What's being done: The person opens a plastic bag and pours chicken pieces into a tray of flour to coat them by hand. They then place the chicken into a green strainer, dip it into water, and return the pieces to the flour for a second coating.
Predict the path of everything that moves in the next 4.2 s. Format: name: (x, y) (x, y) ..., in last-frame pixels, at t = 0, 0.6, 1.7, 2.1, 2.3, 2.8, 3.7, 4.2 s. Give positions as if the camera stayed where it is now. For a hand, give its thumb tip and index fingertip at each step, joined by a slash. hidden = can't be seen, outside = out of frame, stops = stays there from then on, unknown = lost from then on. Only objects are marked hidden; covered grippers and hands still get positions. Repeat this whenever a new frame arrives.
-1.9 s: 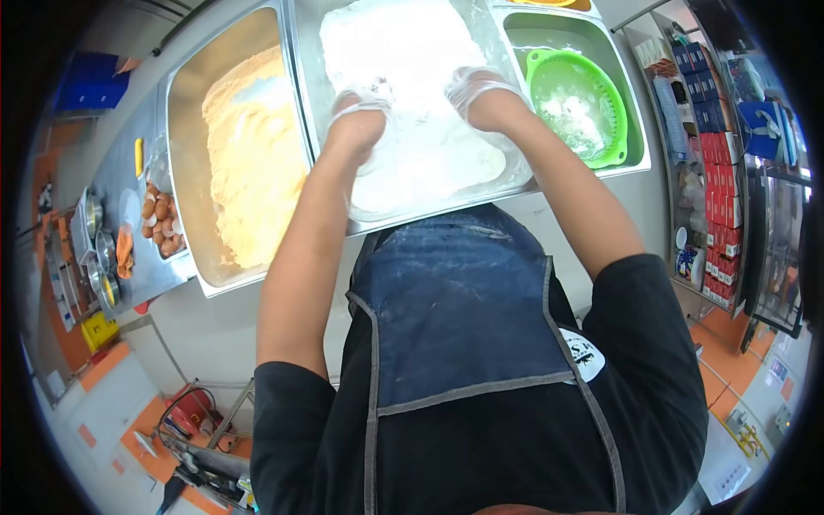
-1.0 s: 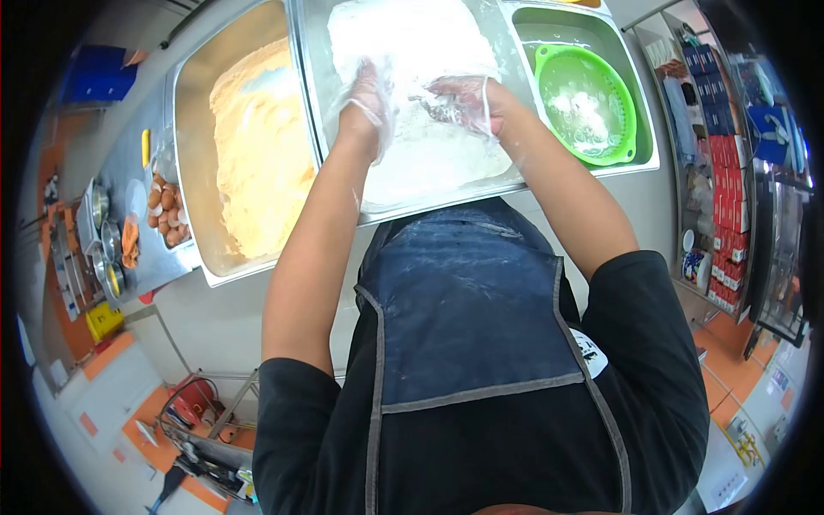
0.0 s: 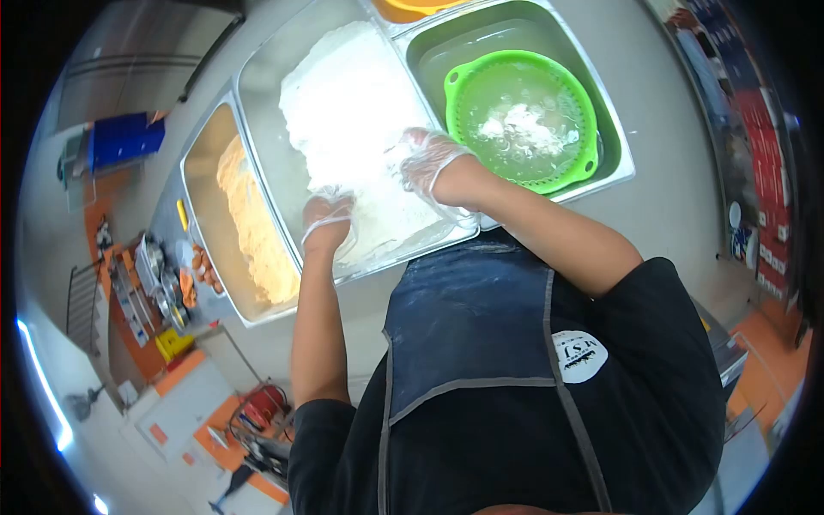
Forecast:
green plastic strainer: (521, 122) (521, 122) (521, 122) (521, 122) (521, 122) (516, 121) (517, 109) (513, 108)
batch of chicken pieces: (406, 157) (496, 123) (490, 144) (490, 144) (490, 144) (512, 130) (524, 122) (512, 121)
left hand: (349, 194)/(341, 191) (376, 151)/(358, 137) (344, 185)/(355, 171) (347, 182)/(361, 172) (369, 187)/(378, 175) (433, 190)/(427, 162) (441, 182)/(432, 154) (438, 191)/(430, 168)
right hand: (397, 163)/(386, 150) (513, 128)/(510, 107) (388, 197)/(392, 181) (415, 179)/(411, 166) (406, 179)/(406, 165) (557, 129)/(576, 120) (580, 114)/(587, 102) (570, 128)/(578, 117)

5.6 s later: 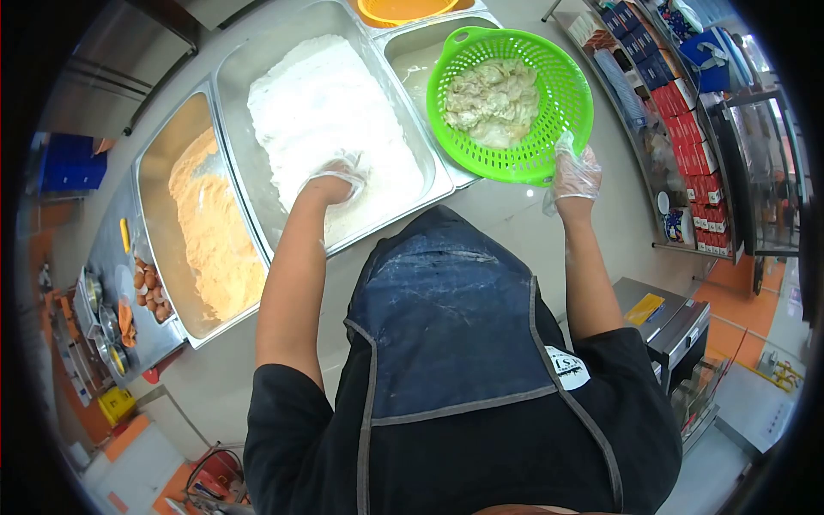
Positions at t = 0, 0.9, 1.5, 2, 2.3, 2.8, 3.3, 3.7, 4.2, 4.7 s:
green plastic strainer: (510, 104) (507, 101) (503, 101) (504, 102) (503, 101) (403, 78) (337, 151) (512, 72) (483, 95) (483, 95)
batch of chicken pieces: (492, 102) (477, 104) (475, 107) (474, 106) (474, 106) (419, 75) (335, 212) (334, 199) stops
right hand: (562, 139)/(563, 136) (548, 135)/(546, 127) (546, 135)/(544, 125) (545, 135)/(545, 124) (545, 135)/(542, 126) (490, 119)/(498, 87) (392, 193)/(390, 148) (540, 120)/(543, 118) (404, 78)/(411, 66) (308, 97)/(312, 90)

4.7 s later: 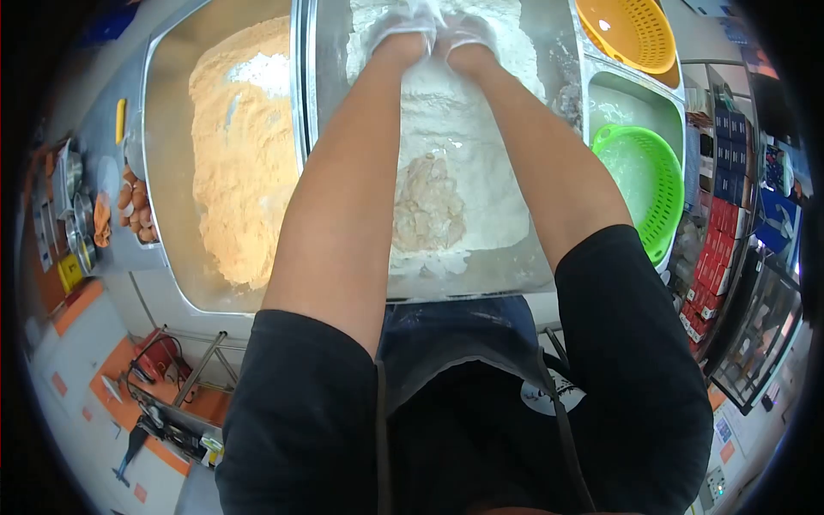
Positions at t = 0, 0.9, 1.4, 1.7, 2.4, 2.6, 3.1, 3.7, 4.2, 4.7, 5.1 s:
batch of chicken pieces: (427, 205) (432, 226) (435, 224) (447, 215) (439, 203) (441, 215) (446, 211) (458, 215) (443, 222) (452, 224) (474, 219)
left hand: (423, 11)/(411, 21) (435, 159)/(428, 154) (421, 137)/(436, 145) (408, 145)/(425, 152) (434, 117)/(423, 117) (435, 144)/(432, 142) (429, 154)/(436, 155) (444, 156)/(447, 160) (457, 173)/(462, 172) (455, 161)/(465, 167) (462, 179)/(449, 154)
right hand: (434, 42)/(439, 33) (440, 172)/(437, 170) (441, 159)/(429, 166) (491, 161)/(484, 158) (454, 128)/(451, 130) (455, 165)/(451, 154) (476, 161)/(457, 161) (483, 152)/(462, 150) (438, 164)/(438, 163) (460, 160)/(447, 163) (511, 189)/(526, 150)

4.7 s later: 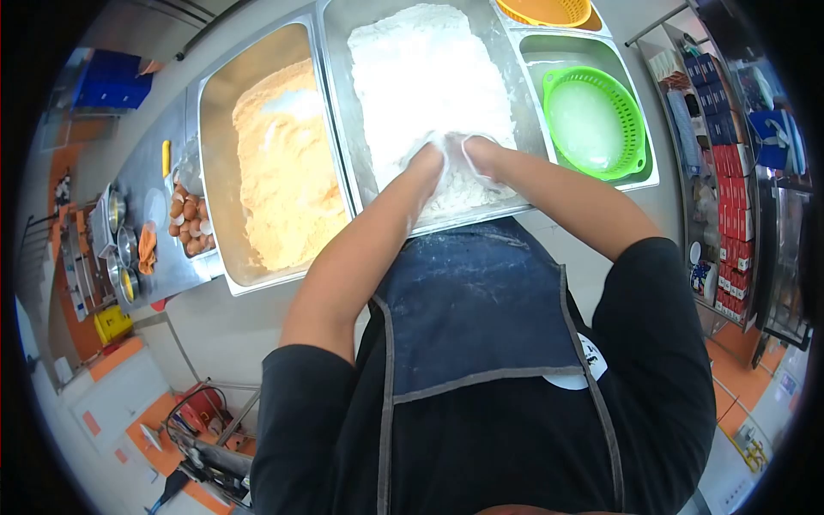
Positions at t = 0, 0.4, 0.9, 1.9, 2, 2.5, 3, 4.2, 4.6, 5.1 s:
batch of chicken pieces: (453, 183) (453, 142) (458, 143) (452, 169) (453, 162) (455, 179) (454, 149) (450, 183) (450, 147) (452, 172)
left hand: (443, 131)/(453, 137) (438, 120)/(429, 114) (441, 120)/(423, 124) (436, 119)/(441, 129) (427, 107)/(432, 118) (448, 122)/(456, 129) (422, 122)/(413, 128) (446, 136)/(444, 137) (450, 113)/(441, 116) (441, 119)/(451, 132)
right hand: (448, 133)/(442, 142) (473, 116)/(482, 97) (488, 142)/(489, 110) (449, 128)/(448, 129) (472, 118)/(469, 118) (443, 142)/(447, 149) (498, 135)/(494, 105) (448, 145)/(453, 150) (467, 130)/(466, 112) (439, 131)/(440, 136)

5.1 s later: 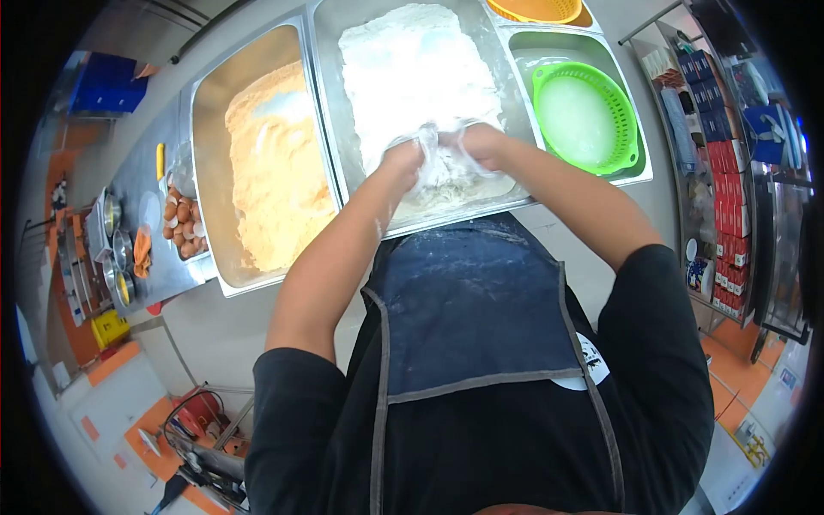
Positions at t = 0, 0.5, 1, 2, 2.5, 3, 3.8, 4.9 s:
batch of chicken pieces: (443, 170) (447, 161) (447, 148) (449, 159) (449, 171) (446, 154) (446, 178) (453, 176)
left hand: (432, 117)/(442, 131) (422, 119)/(398, 125) (423, 122)/(421, 122) (419, 119)/(419, 134) (424, 124)/(432, 134) (413, 88)/(409, 93) (437, 128)/(440, 134) (449, 118)/(465, 129)
right hand: (429, 129)/(430, 135) (459, 113)/(475, 92) (468, 123)/(470, 108) (466, 106)/(460, 116) (464, 133)/(456, 137) (448, 109)/(456, 105) (442, 135)/(438, 145) (438, 125)/(431, 142)

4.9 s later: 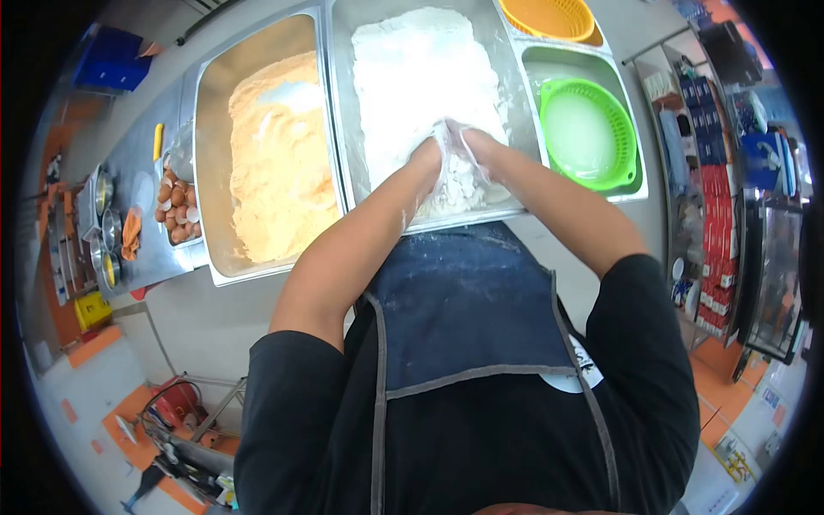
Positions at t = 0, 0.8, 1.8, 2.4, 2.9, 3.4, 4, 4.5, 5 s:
batch of chicken pieces: (455, 180) (463, 146) (461, 162) (458, 154) (456, 174) (458, 147) (464, 146) (454, 173) (443, 174)
left hand: (456, 123)/(470, 135) (412, 138)/(411, 132) (446, 129)/(450, 128) (429, 131)/(443, 134) (440, 127)/(454, 129) (438, 121)/(430, 115) (434, 131)/(420, 132) (447, 118)/(455, 125) (426, 92)/(407, 98)
right hand: (444, 129)/(435, 145) (495, 128)/(494, 131) (464, 122)/(455, 121) (508, 125)/(499, 114) (439, 131)/(427, 139) (470, 131)/(465, 106) (473, 119)/(473, 109) (444, 114)/(433, 123) (450, 80)/(461, 84)

